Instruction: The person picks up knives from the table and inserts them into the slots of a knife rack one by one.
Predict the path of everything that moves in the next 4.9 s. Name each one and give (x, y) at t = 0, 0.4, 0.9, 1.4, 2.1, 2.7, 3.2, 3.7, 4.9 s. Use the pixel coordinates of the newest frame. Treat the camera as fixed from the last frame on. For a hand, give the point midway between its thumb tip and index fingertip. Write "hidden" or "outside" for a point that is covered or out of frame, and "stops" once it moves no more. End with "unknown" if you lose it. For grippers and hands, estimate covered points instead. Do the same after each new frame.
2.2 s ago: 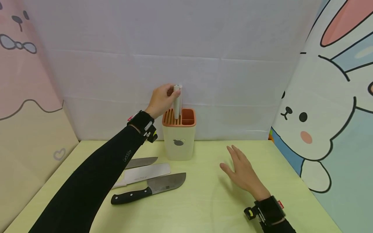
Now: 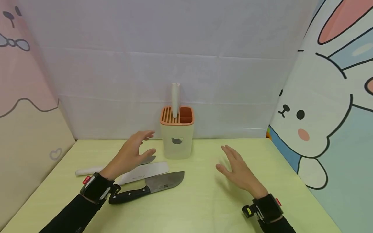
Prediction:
black-handled steel cleaver: (152, 184) (152, 184) (152, 184) (152, 184) (152, 184) (152, 184) (152, 184) (158, 185) (184, 184)
left hand: (154, 142) (152, 159) (150, 175) (144, 184) (139, 193) (138, 196) (138, 196) (144, 196) (171, 193)
right hand: (219, 156) (214, 158) (206, 162) (198, 170) (191, 178) (190, 179) (190, 179) (192, 180) (198, 180)

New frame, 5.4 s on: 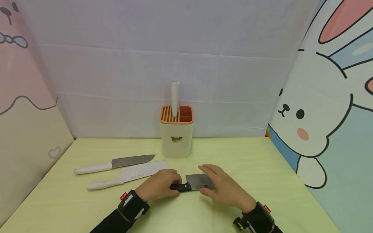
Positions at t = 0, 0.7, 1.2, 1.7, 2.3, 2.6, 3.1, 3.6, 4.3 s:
left hand: (180, 191) (185, 191) (184, 187) (175, 175) (162, 165) (162, 163) unknown
right hand: (199, 179) (199, 178) (198, 179) (188, 179) (178, 182) (177, 185) (179, 187) (179, 189) (180, 181)

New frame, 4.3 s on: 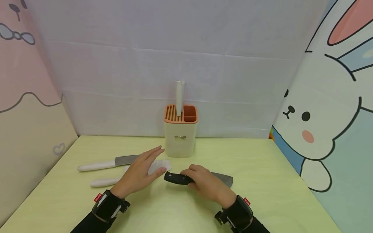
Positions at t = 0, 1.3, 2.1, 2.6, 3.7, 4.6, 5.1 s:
black-handled steel cleaver: (200, 180) (195, 153) (190, 151) (187, 153) stops
left hand: (163, 159) (167, 149) (165, 143) (166, 143) (183, 127) (189, 127) (190, 129)
right hand: (184, 181) (188, 146) (189, 141) (187, 143) stops

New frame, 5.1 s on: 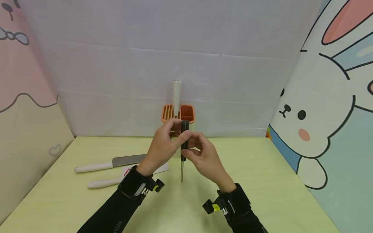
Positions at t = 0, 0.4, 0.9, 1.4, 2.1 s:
black-handled steel cleaver: (184, 153) (183, 154) (182, 150) (177, 136) (171, 109)
left hand: (187, 129) (187, 130) (184, 125) (180, 108) (173, 77)
right hand: (183, 145) (182, 145) (183, 142) (185, 143) (195, 145)

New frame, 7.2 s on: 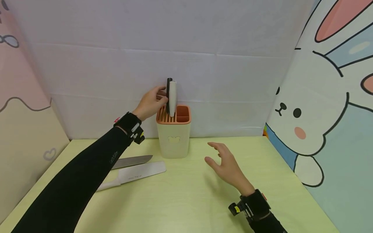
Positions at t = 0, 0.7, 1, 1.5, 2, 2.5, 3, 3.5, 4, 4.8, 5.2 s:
all-white cleaver: (128, 175) (128, 175) (128, 175) (128, 175) (128, 175) (128, 175) (128, 175) (128, 174) (129, 175) (138, 176) (147, 175)
left hand: (166, 93) (159, 99) (153, 111) (139, 143) (133, 161) (124, 174) (118, 183) (114, 185) (113, 186) (125, 186) (133, 185)
right hand: (206, 151) (206, 151) (207, 151) (203, 154) (197, 161) (194, 164) (193, 167) (191, 169) unknown

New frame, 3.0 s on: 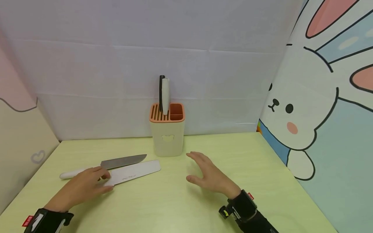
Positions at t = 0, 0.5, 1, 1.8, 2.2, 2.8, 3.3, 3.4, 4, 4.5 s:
all-white cleaver: (121, 175) (121, 175) (121, 175) (131, 176) (141, 175) (158, 174) (169, 175) (172, 175) (183, 173) (188, 173)
left hand: (111, 184) (107, 186) (106, 187) (118, 187) (127, 185) (145, 183) (156, 184) (158, 183) (171, 181) (177, 180)

